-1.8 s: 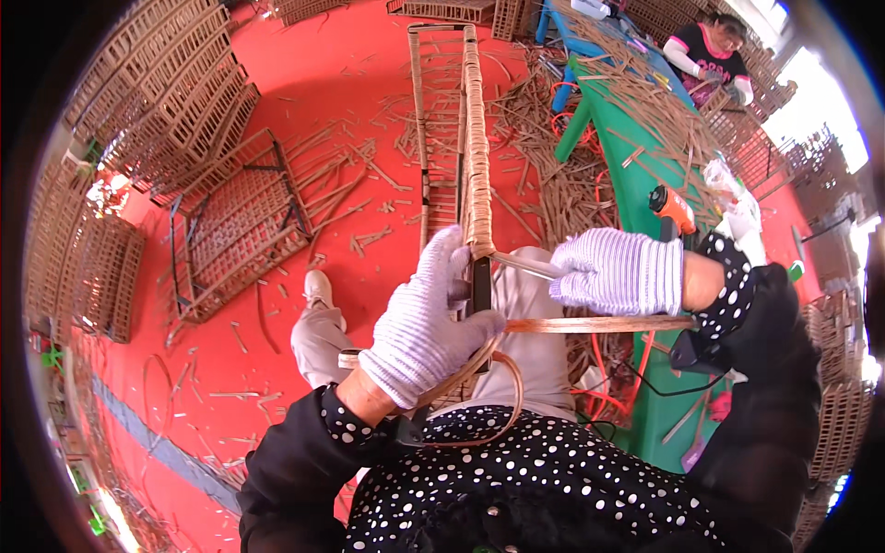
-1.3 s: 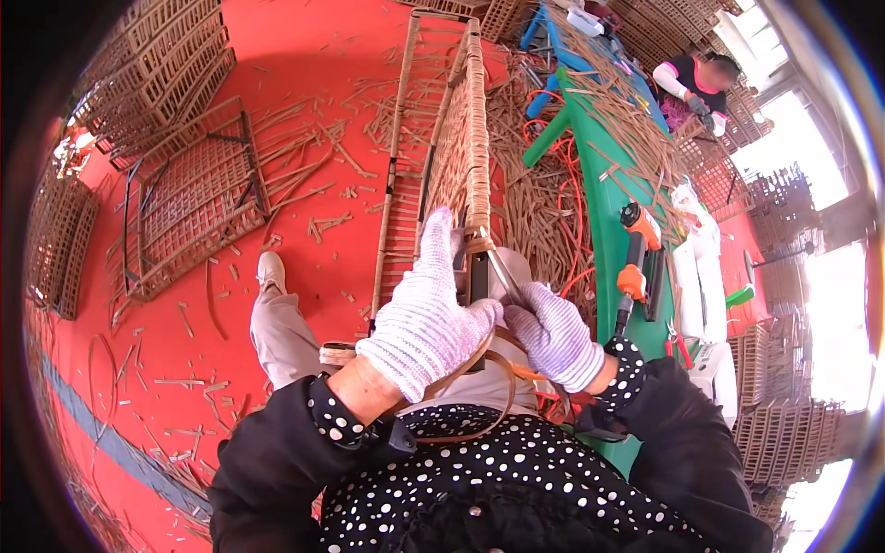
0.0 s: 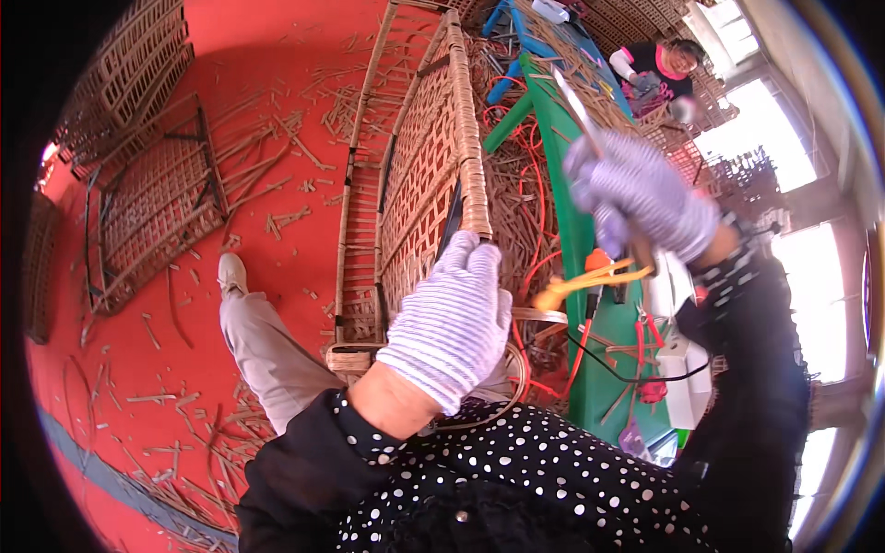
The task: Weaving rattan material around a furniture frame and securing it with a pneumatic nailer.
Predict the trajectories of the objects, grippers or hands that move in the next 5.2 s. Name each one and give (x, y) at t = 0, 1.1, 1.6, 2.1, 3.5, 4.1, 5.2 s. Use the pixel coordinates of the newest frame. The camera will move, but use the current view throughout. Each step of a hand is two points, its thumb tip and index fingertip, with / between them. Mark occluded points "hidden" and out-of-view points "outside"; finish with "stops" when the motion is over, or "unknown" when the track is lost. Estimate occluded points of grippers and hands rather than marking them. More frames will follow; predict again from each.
woven rattan furniture frame: (419, 200) (471, 195) (461, 198) (430, 206) (452, 246) (453, 241) (387, 172)
yellow-handled scissors: (608, 173) (509, 227) (541, 224) (534, 209) (572, 211) (578, 218) (396, 213)
left hand: (498, 293)/(485, 259) (477, 315)/(443, 248) (489, 323)/(477, 255) (451, 306)/(474, 241) (457, 330)/(482, 318) (459, 319)/(479, 311) (315, 265)/(299, 250)
right hand: (582, 173)/(568, 172) (474, 271)/(481, 242) (508, 277)/(508, 259) (511, 251)/(512, 242) (551, 245)/(572, 237) (553, 253)/(570, 228) (376, 232)/(360, 215)

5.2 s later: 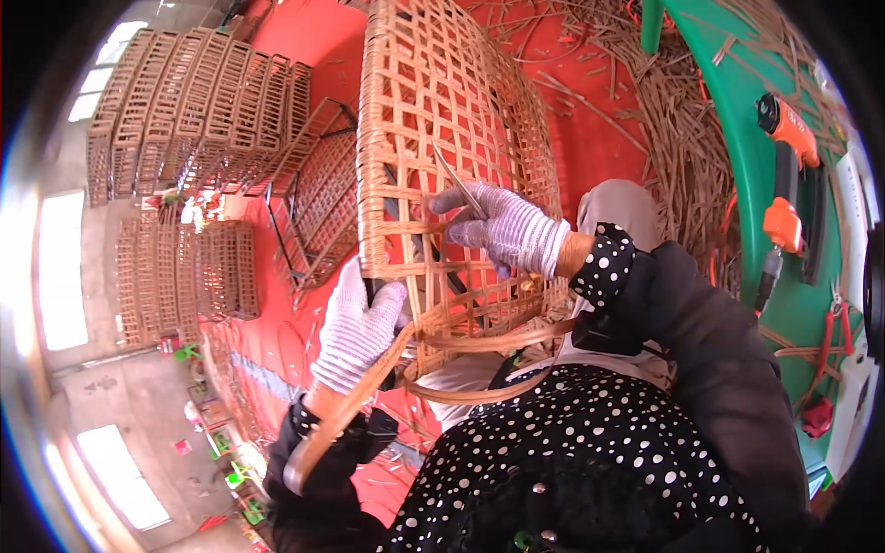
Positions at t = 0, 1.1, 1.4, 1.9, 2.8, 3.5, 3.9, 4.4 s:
woven rattan furniture frame: (449, 166) (420, 179) (425, 242) (435, 297) (464, 274) (467, 273) (451, 258) (456, 229)
yellow-handled scissors: (473, 205) (408, 276) (411, 305) (501, 317) (508, 300) (604, 259) hidden hidden
left hand: (394, 283)/(386, 268) (367, 289)/(345, 283) (393, 328)/(369, 315) (426, 365)/(403, 349) (434, 344)/(417, 321) (409, 318)/(401, 287) (360, 325)/(357, 306) (422, 379)/(407, 360)
right hand: (448, 237)/(438, 217) (399, 301)/(382, 267) (402, 333)/(398, 322) (451, 356)/(454, 357) (462, 342)/(463, 337) (581, 276)/(593, 237) (730, 212)/(739, 169) (325, 299)/(332, 276)

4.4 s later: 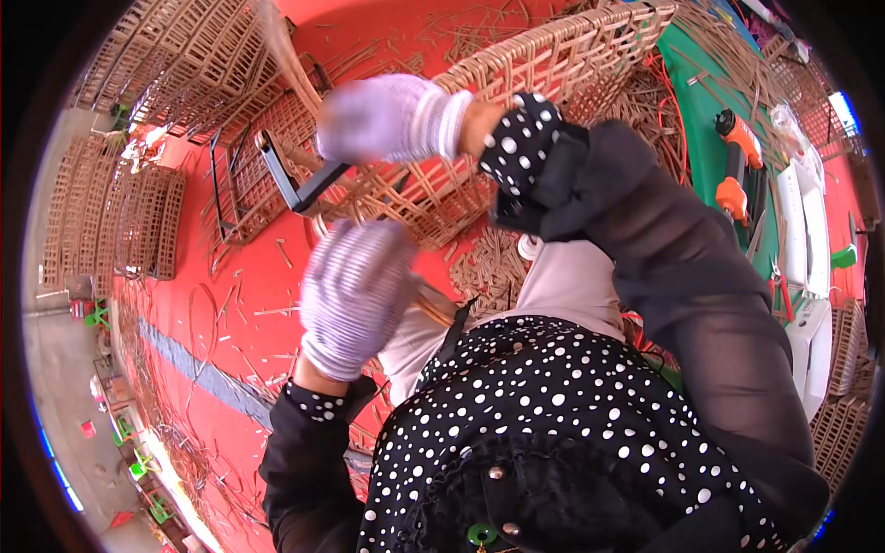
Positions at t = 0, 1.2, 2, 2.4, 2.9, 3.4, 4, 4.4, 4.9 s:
woven rattan furniture frame: (484, 118) hidden hidden hidden hidden (413, 150) (431, 115) (461, 163) (487, 156)
right hand: (321, 157)/(328, 145) (475, 221)/(469, 230) (472, 235)/(451, 247) (465, 232)/(452, 241) (452, 224)/(444, 230) (452, 200)/(451, 209) (464, 194)/(468, 193) (508, 261)/(507, 260) (524, 274)/(516, 268)

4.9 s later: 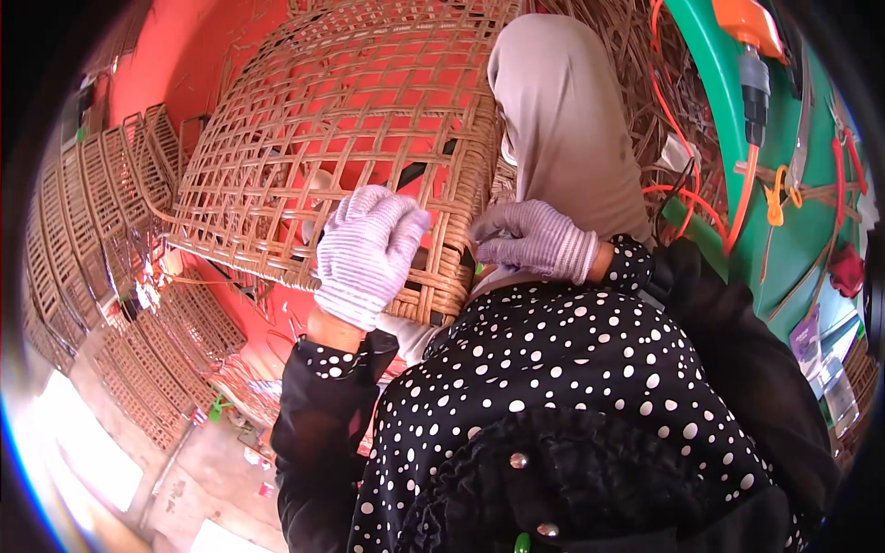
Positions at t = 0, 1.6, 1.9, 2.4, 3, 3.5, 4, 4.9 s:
woven rattan furniture frame: (346, 152) (348, 130) (356, 127) (347, 163) (340, 174) (335, 180) (341, 171) (345, 176)
left hand: (421, 220)/(410, 213) (430, 196)/(451, 163) (428, 198)/(436, 171) (425, 298)/(405, 275) (428, 316)/(405, 284) (419, 314)/(400, 295) (411, 269)/(415, 252) (433, 323)/(407, 288)
right hand: (480, 253)/(474, 236) (465, 224)/(477, 201) (468, 222)/(478, 203) (460, 296)/(456, 278) (451, 314)/(457, 297) (454, 293)/(460, 283) (454, 286)/(458, 270) (466, 300)/(455, 285)

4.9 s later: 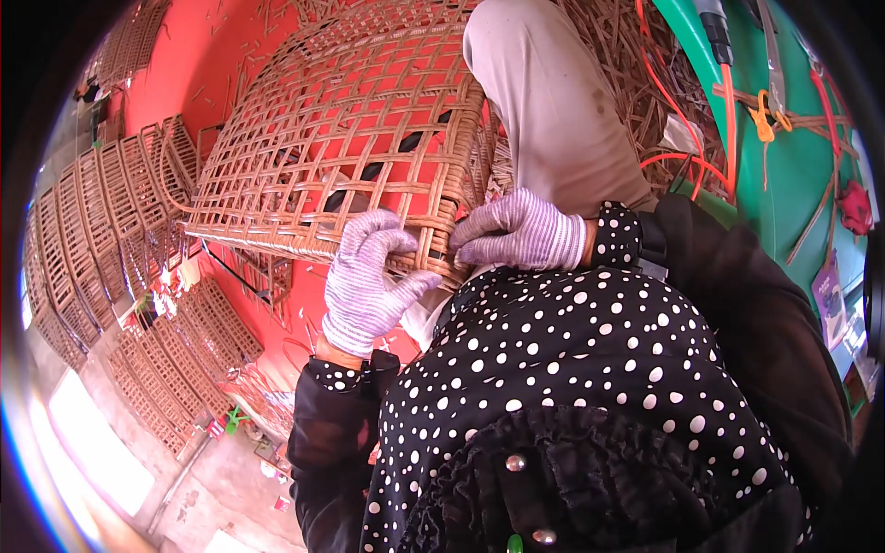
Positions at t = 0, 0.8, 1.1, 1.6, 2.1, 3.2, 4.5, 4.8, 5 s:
woven rattan furniture frame: (346, 138) (339, 139) (341, 127) (319, 142) (320, 150) (258, 90) (303, 138) (315, 131) (313, 165)
left hand: (435, 284)/(407, 246) (462, 264)/(416, 210) (463, 254)/(421, 200) (467, 245)/(434, 194) (224, 230)/(242, 232) (241, 214)/(231, 210) (291, 298)/(262, 297) (300, 307)/(261, 307) (270, 332)/(239, 310)
right hand: (468, 256)/(457, 243) (465, 213)/(471, 197) (463, 209)/(467, 199) (460, 183)/(478, 203) (476, 168)/(496, 180) (236, 6)/outside (284, 95)/(256, 49) (288, 107)/(252, 58) (290, 92)/(263, 58)

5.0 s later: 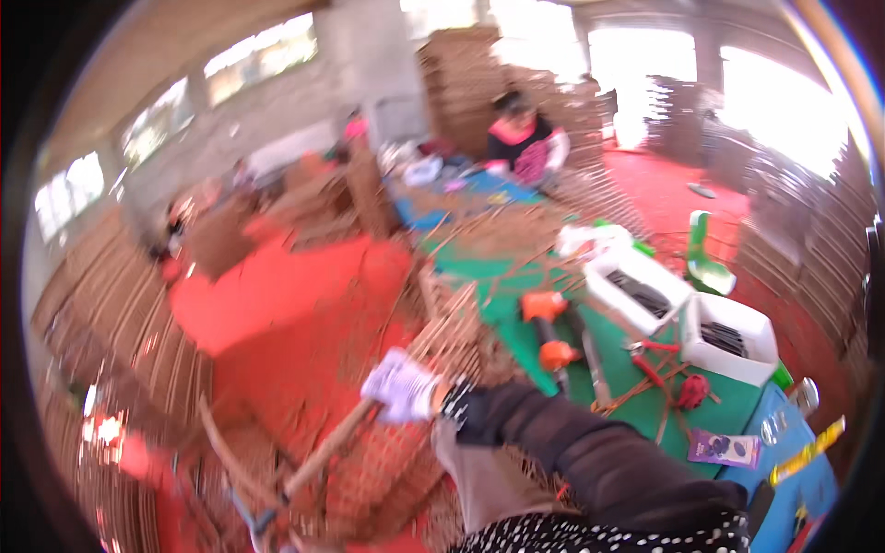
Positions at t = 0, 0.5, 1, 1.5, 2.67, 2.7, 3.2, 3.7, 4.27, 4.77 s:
woven rattan furniture frame: (380, 449) (351, 463) (362, 449) (363, 439) (330, 486) (327, 490) (350, 476) (346, 484) (343, 497) (362, 491)
left hand: (287, 525)/(262, 502) (278, 526)/(256, 506) (248, 539)/(267, 533) (300, 524)/(282, 514) outside outside/(240, 544) (309, 503)/(282, 494) (354, 513)/(327, 521) (359, 525)/(336, 529) (359, 530)/(339, 513)
right hand: (385, 413)/(381, 390) (394, 400)/(376, 376) (334, 475)/(327, 453) (333, 475)/(319, 452) (269, 483)/(274, 487) (265, 481)/(271, 489) (261, 449)/(268, 469) (293, 465)/(312, 488) (280, 504)/(303, 513) (298, 506)/(304, 506)

